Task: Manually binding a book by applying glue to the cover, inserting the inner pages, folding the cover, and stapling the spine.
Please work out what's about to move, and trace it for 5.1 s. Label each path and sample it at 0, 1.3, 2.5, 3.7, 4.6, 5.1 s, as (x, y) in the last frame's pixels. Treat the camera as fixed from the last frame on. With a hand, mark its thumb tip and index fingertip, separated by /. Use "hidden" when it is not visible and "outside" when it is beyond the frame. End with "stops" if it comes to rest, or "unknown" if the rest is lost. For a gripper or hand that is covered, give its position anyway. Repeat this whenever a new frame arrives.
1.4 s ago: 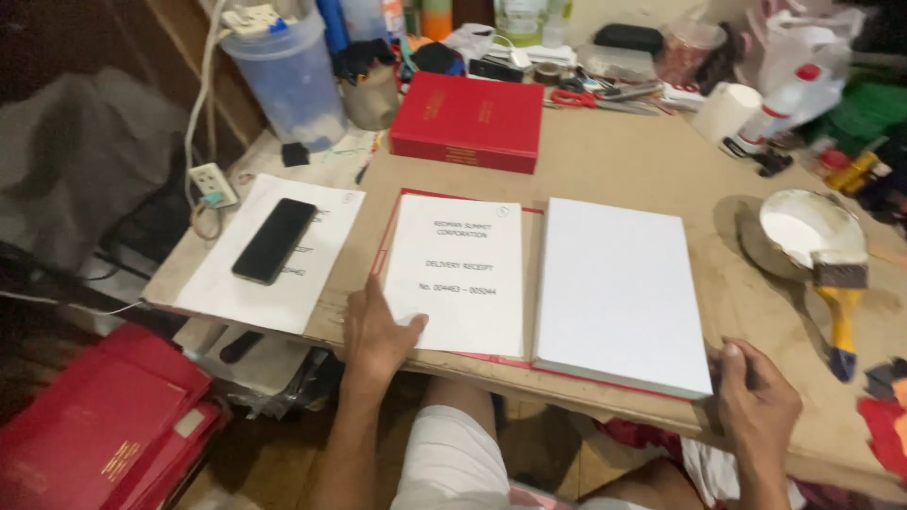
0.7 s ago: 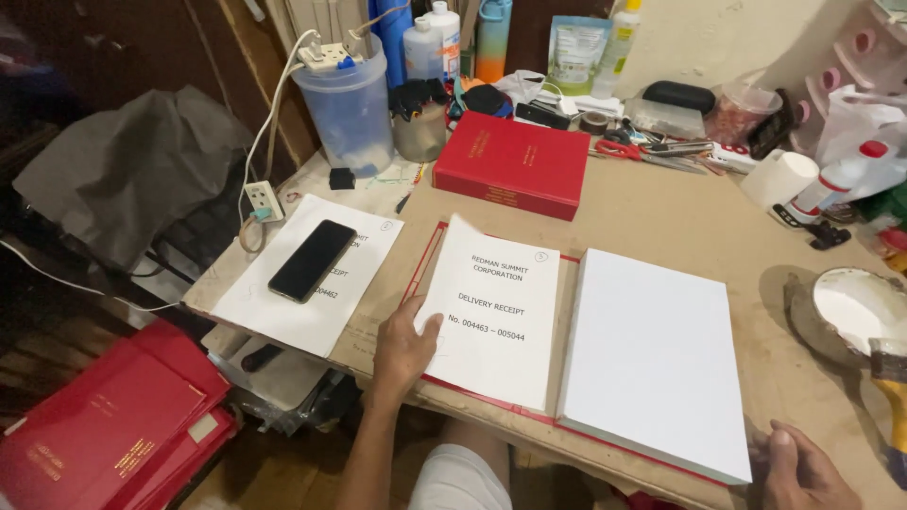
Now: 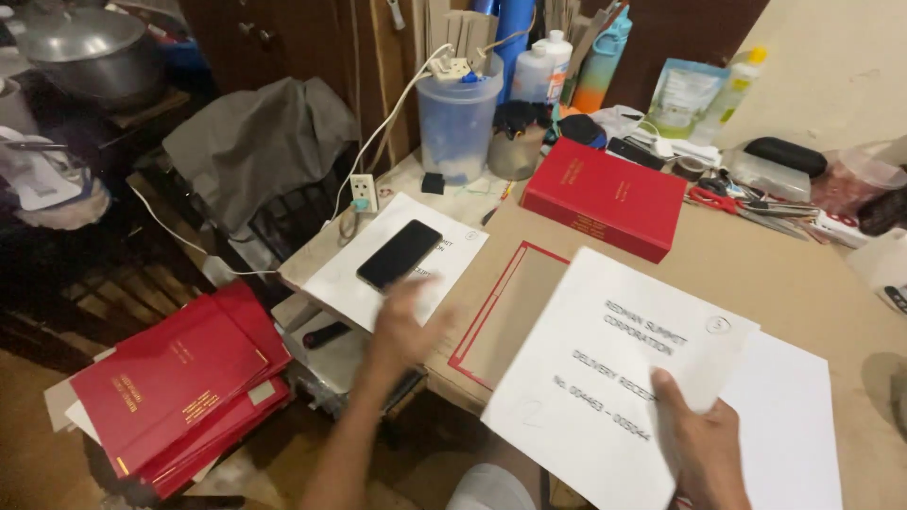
delivery receipt sheets marked 3 (No. 004463-005044): (619, 382) (688, 393) (753, 372) hidden hidden hidden
delivery receipt sheets marked 2 (No. 003880-004462): (411, 272) (404, 269) (633, 401) (870, 413) (853, 481) (722, 498)
left hand: (458, 315)/(438, 281) (413, 256)/(368, 221) (596, 342)/(600, 333) (806, 305)/(797, 305) (797, 348)/(798, 336) (719, 381)/(725, 388)
right hand: (660, 373)/(657, 372) (722, 410)/(736, 421) (711, 405)/(659, 400) outside outside (803, 459)/(815, 434)

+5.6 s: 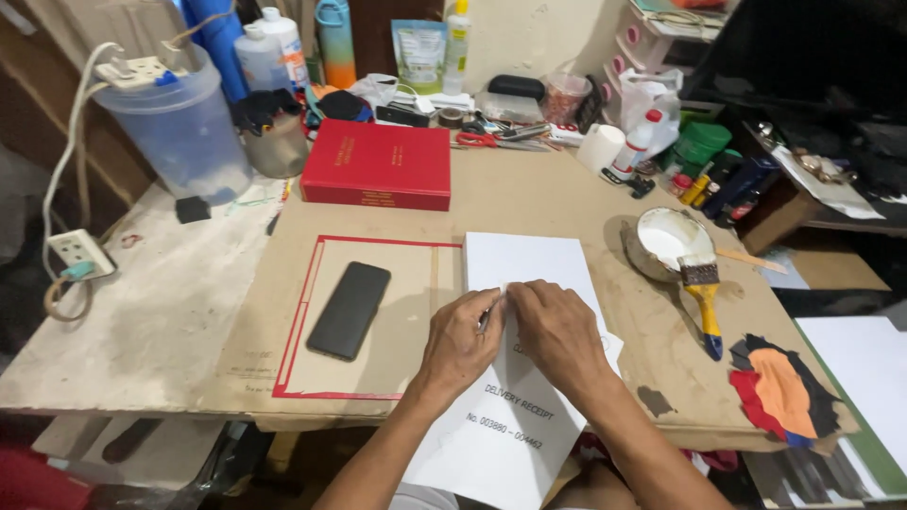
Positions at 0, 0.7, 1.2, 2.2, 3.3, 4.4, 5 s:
delivery receipt sheets marked 2 (No. 003880-004462): (510, 404) (516, 412) (528, 390) (567, 255) (489, 394) (395, 287) (371, 240)
left hand: (498, 303)/(511, 306) (494, 312)/(509, 308) (481, 314)/(495, 310) (466, 265)/(461, 253) (494, 324)/(469, 260) (350, 223)/(353, 231) (337, 218)/(343, 226)
right hand: (524, 303)/(513, 296) (516, 305)/(515, 302) (653, 322)/(652, 330) (653, 284)/(644, 275) (557, 363)/(565, 385) (408, 239)/(414, 258) (431, 123)/(442, 117)

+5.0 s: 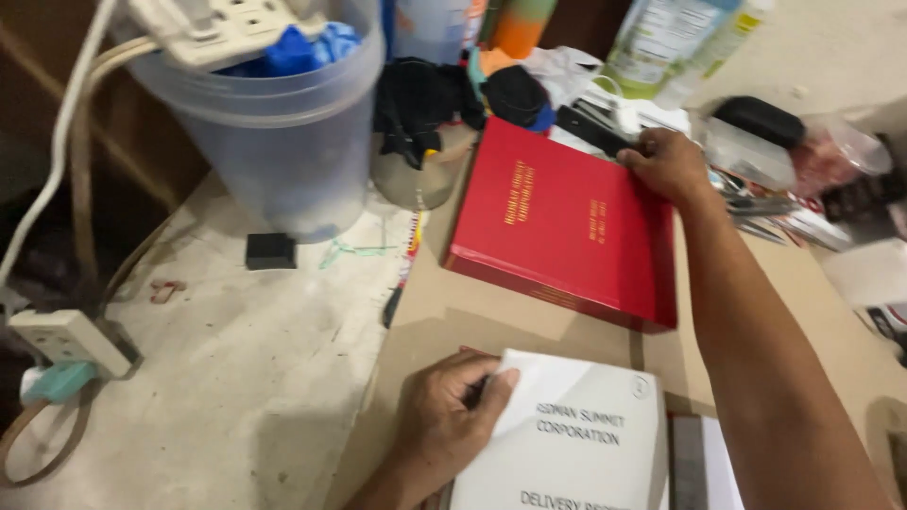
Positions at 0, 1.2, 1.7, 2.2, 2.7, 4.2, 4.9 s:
delivery receipt sheets marked 2 (No. 003880-004462): (574, 453) outside outside outside outside outside outside
black and silver stapler: (595, 132) (843, 380) (703, 411) (635, 415) (650, 408) (680, 344) (680, 399)
left hand: (512, 374)/(512, 378) (510, 399)/(506, 393) (536, 442)/(541, 429) (534, 440)/(542, 428) (540, 441)/(564, 436) (542, 447)/(579, 448) (545, 448)/(552, 436)
right hand: (623, 153)/(637, 145) (850, 300)/(789, 274) (712, 342)/(670, 333) (623, 351)/(587, 372) (639, 360)/(621, 347) (732, 293)/(677, 281) (700, 324)/(662, 328)

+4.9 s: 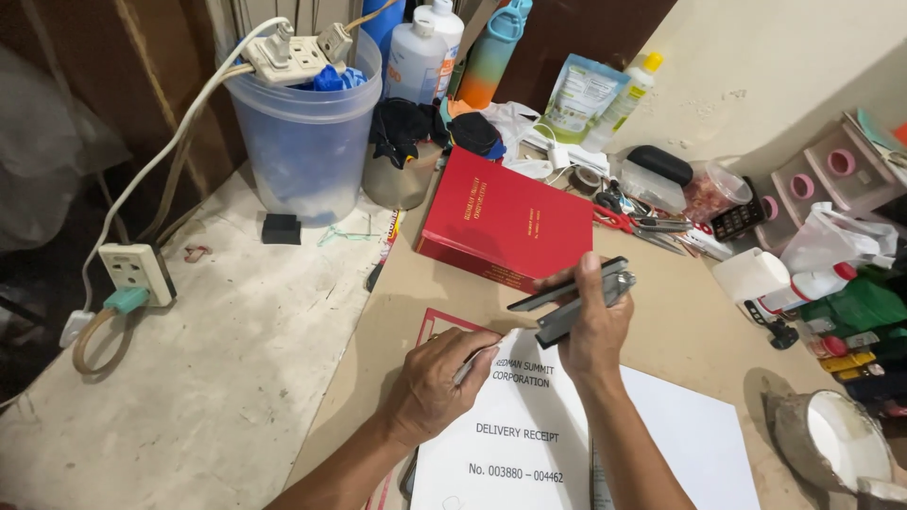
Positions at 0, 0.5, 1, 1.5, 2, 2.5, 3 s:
delivery receipt sheets marked 2 (No. 003880-004462): (507, 429) (507, 440) (505, 442) (501, 445) (509, 445) (517, 433) (530, 457)
black and silver stapler: (574, 299) (544, 324) (537, 328) (541, 325) (554, 317) (627, 292) (640, 301)
left hand: (491, 351)/(495, 339) (495, 356)/(488, 329) (503, 364)/(491, 322) (526, 382)/(503, 326) (518, 371)/(506, 316) (496, 342)/(500, 321) (536, 401)/(537, 417)
right hand: (587, 255)/(568, 268) (563, 269)/(537, 299) (572, 274)/(539, 309) (563, 272)/(526, 317) (565, 273)/(532, 298) (661, 240)/(631, 240) (643, 245)/(627, 251)

